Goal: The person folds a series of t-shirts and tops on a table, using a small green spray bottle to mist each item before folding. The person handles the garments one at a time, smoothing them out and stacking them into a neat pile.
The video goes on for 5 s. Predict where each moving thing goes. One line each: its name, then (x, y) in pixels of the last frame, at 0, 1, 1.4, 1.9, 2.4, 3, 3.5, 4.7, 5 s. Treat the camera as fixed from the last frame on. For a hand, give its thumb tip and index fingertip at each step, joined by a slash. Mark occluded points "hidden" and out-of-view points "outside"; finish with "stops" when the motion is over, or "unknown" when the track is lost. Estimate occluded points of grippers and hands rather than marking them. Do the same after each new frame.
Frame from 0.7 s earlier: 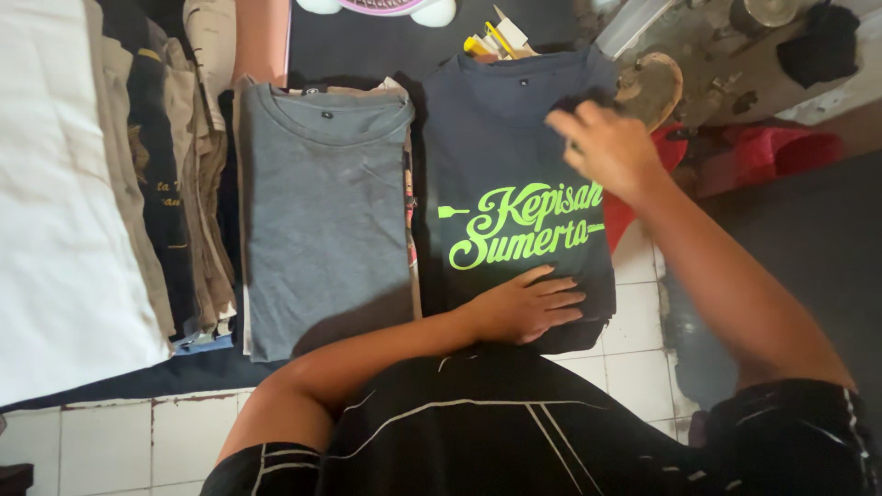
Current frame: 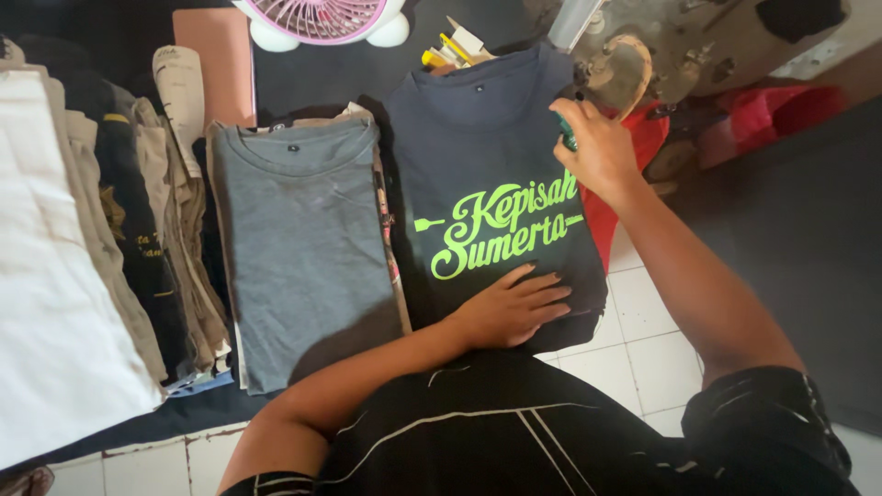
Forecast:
small green spray bottle: (568, 135) (581, 227) (581, 244) (582, 267) (583, 291) (543, 319) (569, 295) (571, 287) (550, 287)
left hand: (538, 327)/(564, 309) (541, 333)/(563, 313) (445, 253)/(433, 220) (458, 282)/(426, 247) (483, 273)/(475, 237) (518, 268)/(527, 268) (526, 294)/(530, 265) (557, 330)/(564, 286) (539, 330)/(543, 303)
right hand: (561, 141)/(556, 105) (569, 231)/(559, 200) (570, 270)/(559, 243) (548, 268)/(532, 247) (554, 287)/(556, 233) (522, 314)/(528, 246) (543, 309)/(555, 258) (575, 290)/(577, 250) (579, 275)/(556, 265)

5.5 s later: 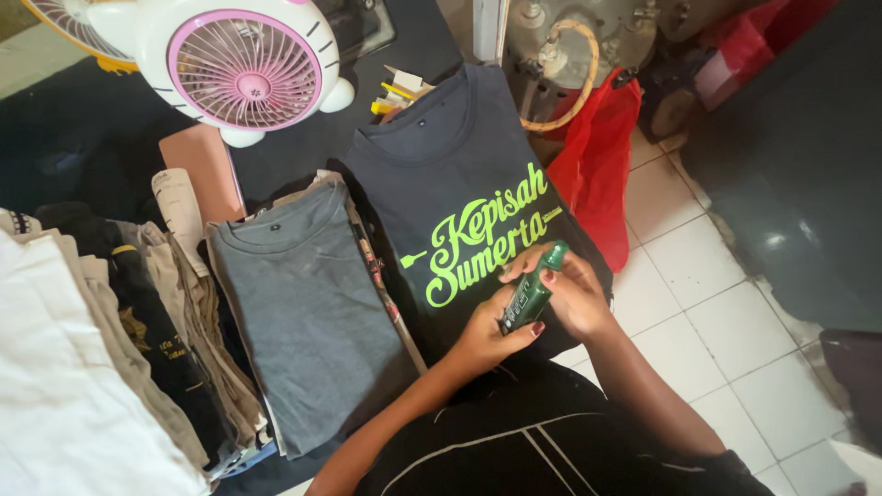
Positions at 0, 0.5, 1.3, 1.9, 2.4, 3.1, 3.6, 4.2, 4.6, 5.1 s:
small green spray bottle: (531, 291) (510, 287) (524, 300) (525, 298) (519, 299) (512, 286) (489, 255) (441, 246) stops
left hand: (537, 331)/(536, 304) (529, 322)/(522, 300) (537, 330)/(538, 304) (534, 333)/(537, 321) (525, 339)/(541, 335) (532, 317)/(522, 291) (484, 283)/(450, 251) (494, 272)/(463, 231) (494, 272)/(478, 230) (494, 273)/(479, 230)
right hand: (544, 270)/(531, 273) (516, 272)/(510, 261) (521, 284)/(524, 291) (522, 269)/(561, 266) (532, 291)/(528, 274) (522, 275)/(519, 257) (455, 231)/(475, 214) (492, 247)/(503, 201) (491, 254)/(498, 214) (489, 255)/(497, 217)

